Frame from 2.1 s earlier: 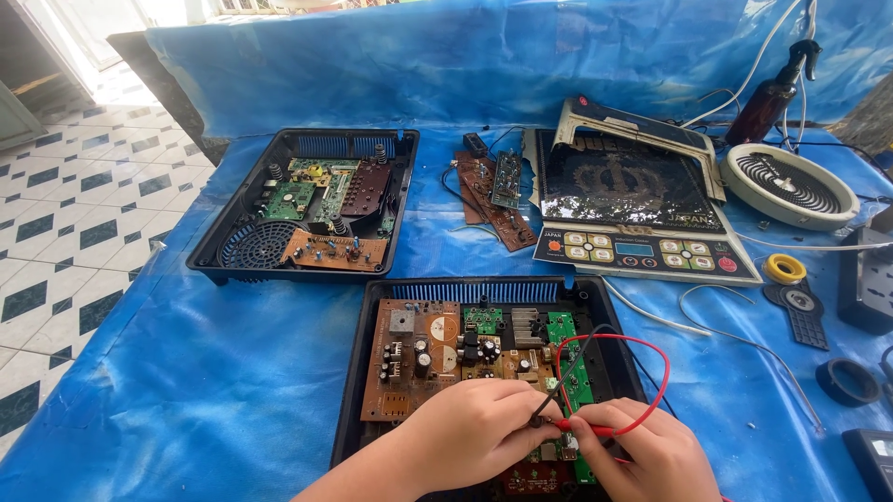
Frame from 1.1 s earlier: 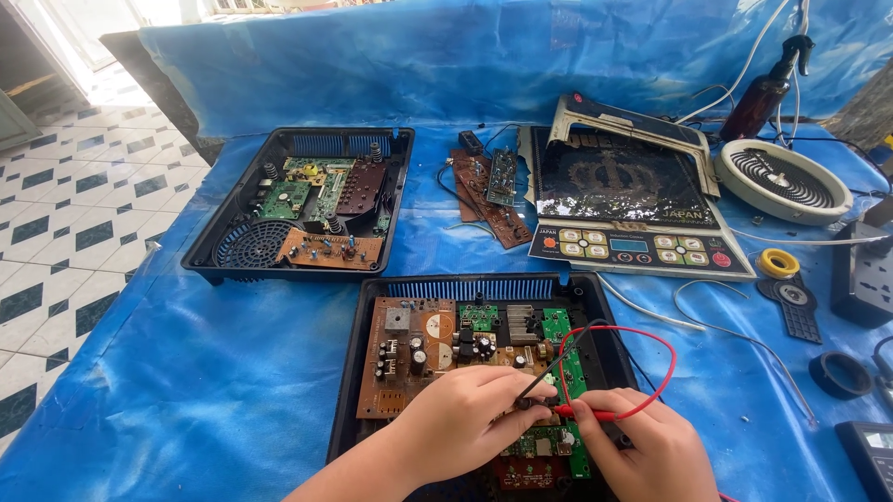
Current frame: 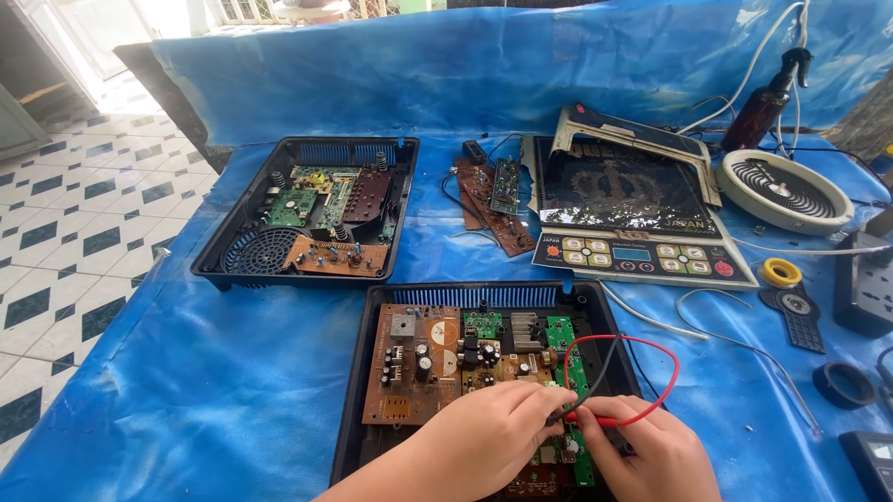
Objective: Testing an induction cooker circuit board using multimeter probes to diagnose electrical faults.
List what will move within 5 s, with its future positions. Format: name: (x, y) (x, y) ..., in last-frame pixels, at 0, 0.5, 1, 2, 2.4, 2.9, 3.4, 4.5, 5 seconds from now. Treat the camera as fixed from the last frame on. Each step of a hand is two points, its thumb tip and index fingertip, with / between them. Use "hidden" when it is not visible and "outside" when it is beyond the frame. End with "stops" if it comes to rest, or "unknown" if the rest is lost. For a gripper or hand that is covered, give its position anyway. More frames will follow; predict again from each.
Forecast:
black multimeter probe: (554, 417) (549, 414) (546, 411) (539, 396) (547, 404) (544, 402) (542, 400) (545, 406) (544, 407)
left hand: (550, 429)/(571, 394) (543, 432)/(562, 399) (542, 427)/(558, 400) (535, 412)/(549, 389) (535, 418)/(555, 390) (534, 413)/(550, 386) (534, 415)/(546, 390) stops
right hand: (582, 418)/(581, 413) (582, 411)/(576, 416) (588, 411)/(583, 415) (595, 411)/(587, 400) (588, 416)/(580, 403) (593, 416)/(586, 398) (593, 415)/(586, 404) (592, 411)/(587, 398) (593, 408)/(589, 395)

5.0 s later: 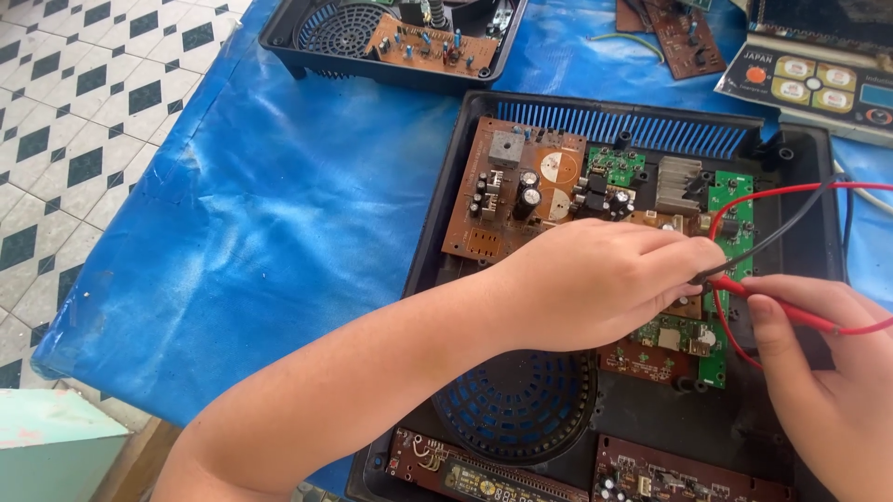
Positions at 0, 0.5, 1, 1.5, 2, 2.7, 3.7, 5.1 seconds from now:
red multimeter probe: (770, 303) (772, 304) (775, 302) (764, 296) (788, 288) (758, 222) (751, 215) (741, 217)
black multimeter probe: (699, 278) (698, 277) (699, 276) (693, 263) (675, 206) (657, 182) (663, 188) (667, 189)
left hand: (680, 289)/(710, 264) (677, 286)/(710, 261) (677, 288)/(709, 265) (677, 280)/(705, 252) (674, 223)/(684, 215) (663, 202)/(666, 194) (667, 212)/(668, 201) (670, 208)/(672, 201)
right hand: (760, 296)/(753, 279) (762, 296)/(751, 280) (766, 293)/(753, 281) (768, 302)/(752, 288) (795, 295)/(774, 275) (761, 208)/(734, 236) (750, 201)/(722, 223) (747, 200)/(716, 224)

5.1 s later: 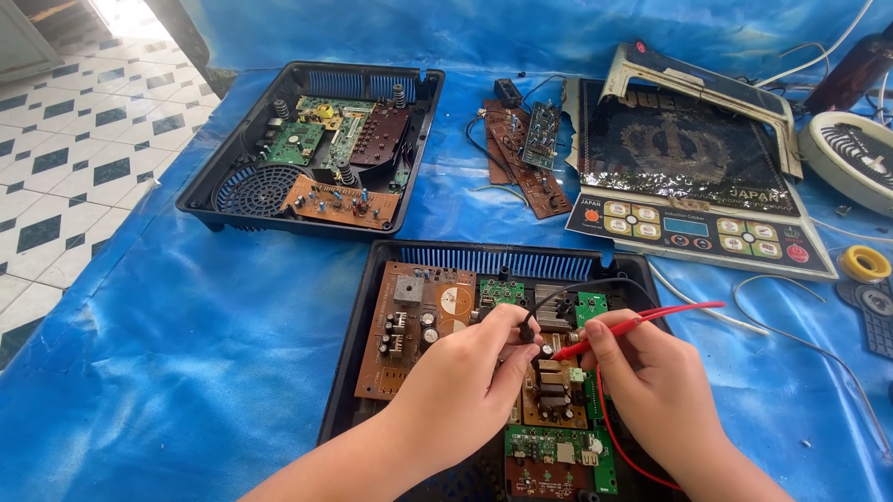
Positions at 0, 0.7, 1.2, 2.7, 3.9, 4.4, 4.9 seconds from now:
red multimeter probe: (594, 339) (596, 340) (596, 341) (616, 335) (595, 335) (597, 336) (593, 344)
left hand: (531, 349)/(534, 340) (531, 351)/(534, 340) (532, 354)/(535, 338) (523, 343)/(530, 320) (527, 353)/(538, 338) stops
right hand: (594, 327)/(581, 345) (594, 328)/(584, 344) (596, 329)/(585, 342) (620, 320)/(607, 334) (592, 332)/(581, 339) (591, 332)/(587, 344) (588, 338)/(578, 355)

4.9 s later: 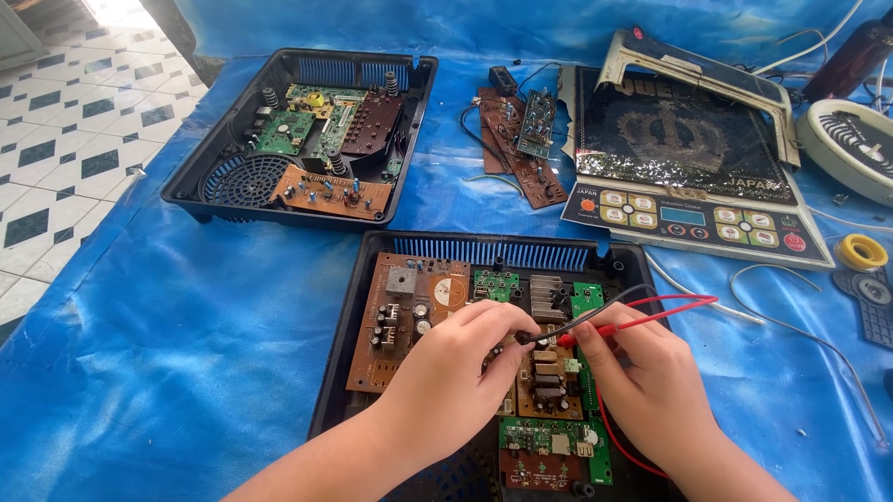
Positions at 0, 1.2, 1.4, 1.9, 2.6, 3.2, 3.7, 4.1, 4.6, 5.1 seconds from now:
red multimeter probe: (589, 335) (599, 328) (588, 334) (597, 332) (589, 327) (584, 329) (561, 342) (558, 348) stops
black multimeter probe: (525, 337) (529, 339) (525, 340) (524, 336) (523, 324) (507, 309) (516, 324) (521, 334) stops
left hand: (521, 345)/(537, 333) (523, 349)/(541, 335) (524, 353)/(539, 332) (521, 350)/(538, 330) (523, 340)/(533, 321) (504, 320)/(525, 292) (524, 337)/(543, 289) (526, 347)/(549, 318) stops
right hand: (584, 328)/(574, 345) (581, 329)/(567, 329) (576, 333)/(571, 341) (581, 329)/(575, 339) (581, 325)/(572, 332) (584, 330)/(563, 329) (556, 353)/(542, 334) (553, 360)/(536, 337) stops

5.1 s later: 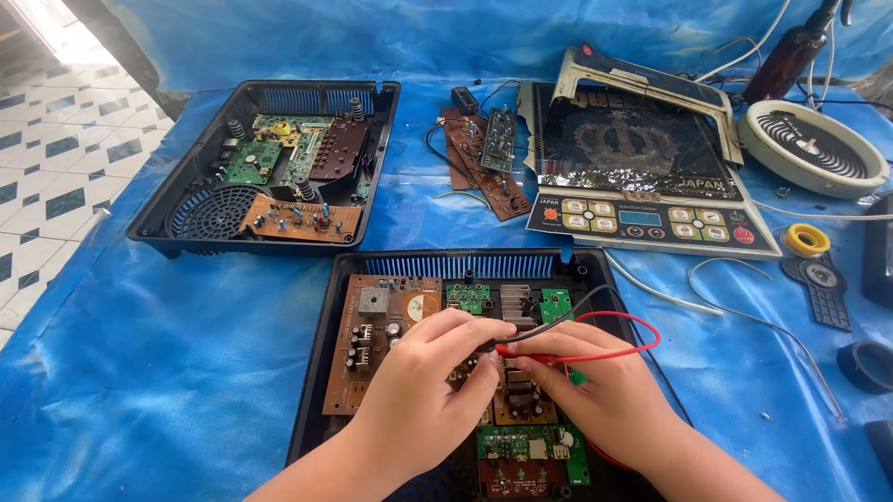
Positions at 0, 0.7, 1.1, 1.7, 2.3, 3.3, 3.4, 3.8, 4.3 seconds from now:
black multimeter probe: (488, 344) (482, 344) (484, 343) (489, 345) (490, 348) (475, 333) stops
left hand: (493, 355)/(514, 331) (488, 351)/(501, 334) (487, 351)/(498, 338) (489, 353)/(500, 338) (487, 357)/(499, 343) (479, 340)/(489, 325) (478, 341)/(488, 327) (479, 341)/(484, 321) (479, 340)/(487, 318)

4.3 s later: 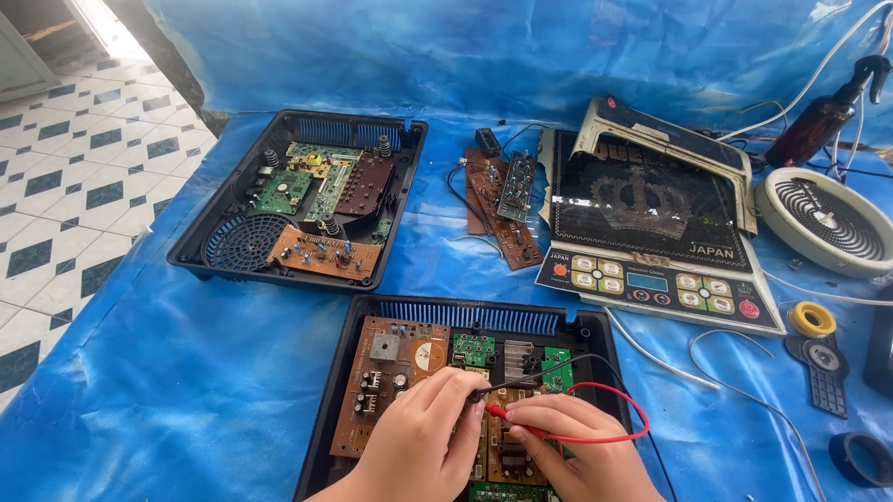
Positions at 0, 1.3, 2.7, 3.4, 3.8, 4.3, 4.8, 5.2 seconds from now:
black multimeter probe: (476, 395) (485, 406) (500, 420) (463, 415) (453, 431) (458, 428) (465, 432) (469, 402)
left hand: (479, 407)/(489, 384) (479, 417)/(495, 392) (487, 424)/(513, 406) (469, 418)/(477, 422) (471, 422)/(474, 439) (471, 423)/(477, 433) (475, 427)/(487, 412) (474, 407)/(491, 385)

